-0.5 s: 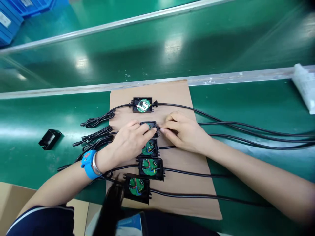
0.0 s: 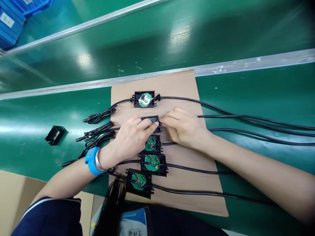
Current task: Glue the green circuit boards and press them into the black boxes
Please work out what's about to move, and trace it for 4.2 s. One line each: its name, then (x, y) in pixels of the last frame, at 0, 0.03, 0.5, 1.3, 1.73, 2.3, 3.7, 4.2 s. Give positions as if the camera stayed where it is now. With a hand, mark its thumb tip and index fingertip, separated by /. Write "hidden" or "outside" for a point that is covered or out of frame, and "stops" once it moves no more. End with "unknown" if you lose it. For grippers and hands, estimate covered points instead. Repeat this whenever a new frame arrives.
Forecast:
black box with wired circuit board: (152, 123) (151, 122) (147, 125) (144, 125) (147, 125) stops
left hand: (145, 130)/(158, 123) (146, 130)/(158, 123) (133, 122)/(135, 122) (135, 124)/(136, 127) (129, 106)/(130, 99) (122, 95)/(122, 101) (128, 99)/(130, 101) (130, 98)/(130, 98)
right hand: (166, 122)/(161, 126) (166, 122)/(161, 126) (155, 129)/(152, 125) (142, 130)/(149, 136) (165, 104)/(166, 100) (169, 96)/(167, 101) (147, 105)/(147, 109) (147, 106)/(149, 111)

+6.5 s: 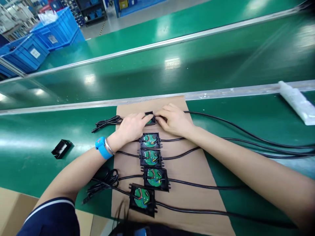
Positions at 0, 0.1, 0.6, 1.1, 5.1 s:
green circuit board with black cables: (150, 119) (150, 120) (150, 121) (143, 121) hidden
black plastic box: (150, 118) (150, 118) (151, 119) (143, 121) hidden
left hand: (141, 123)/(151, 116) (143, 122)/(151, 117) (144, 120)/(151, 119) (133, 120)/(135, 121) (6, 138)/(21, 142)
right hand: (157, 117)/(154, 117) (157, 116)/(154, 117) (158, 116)/(156, 119) (148, 121)/(152, 123) unknown

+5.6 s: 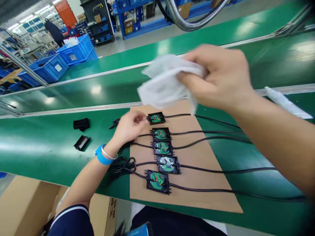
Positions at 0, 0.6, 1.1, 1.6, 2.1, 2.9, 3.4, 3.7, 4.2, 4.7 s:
black box with wired circuit board: (162, 148) (162, 148) (162, 148) (162, 148) (162, 148) (166, 150) (163, 149) (164, 150) (169, 150) (168, 151)
white wrapping sleeve: (167, 82) (170, 125) (165, 131) (167, 120) (176, 116) (178, 143) (173, 141) (167, 145) (196, 137) (169, 135)
left hand: (147, 119)/(145, 114) (154, 132)/(151, 131) (153, 133)/(158, 135) (154, 135)/(154, 127) (154, 132)/(154, 127) (161, 151)/(155, 148) (162, 150)/(156, 152) (161, 149)/(157, 153) (164, 151)/(157, 152) (156, 114)/(181, 118)
right hand: (177, 75)/(170, 73) (177, 121)/(169, 120) (168, 127)/(160, 126) (158, 130)/(157, 132) (173, 114)/(172, 115) (174, 141)/(173, 142) (169, 140)/(165, 139) (165, 144)/(161, 145) (197, 141)/(188, 135) (159, 144)/(151, 121)

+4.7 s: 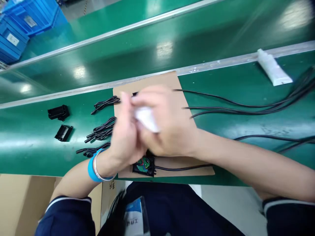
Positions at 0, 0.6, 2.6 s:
white wrapping sleeve: (145, 119) (102, 160) hidden
left hand: (127, 94)/(159, 96) (103, 157)/(104, 153) (49, 86)/(54, 83)
right hand: (133, 131)/(123, 103) (203, 164)/(209, 166) unknown

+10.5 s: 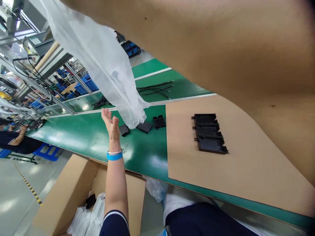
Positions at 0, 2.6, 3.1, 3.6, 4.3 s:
empty black plastic box: (159, 122) hidden (165, 106) (219, 160) (237, 150)
empty black plastic box: (145, 127) (145, 127) (139, 117) (201, 97) (209, 98)
left hand: (121, 112)/(108, 106) (159, 163)/(168, 155) (140, 116)/(143, 112) (198, 95)/(198, 93) (209, 94)/(205, 97)

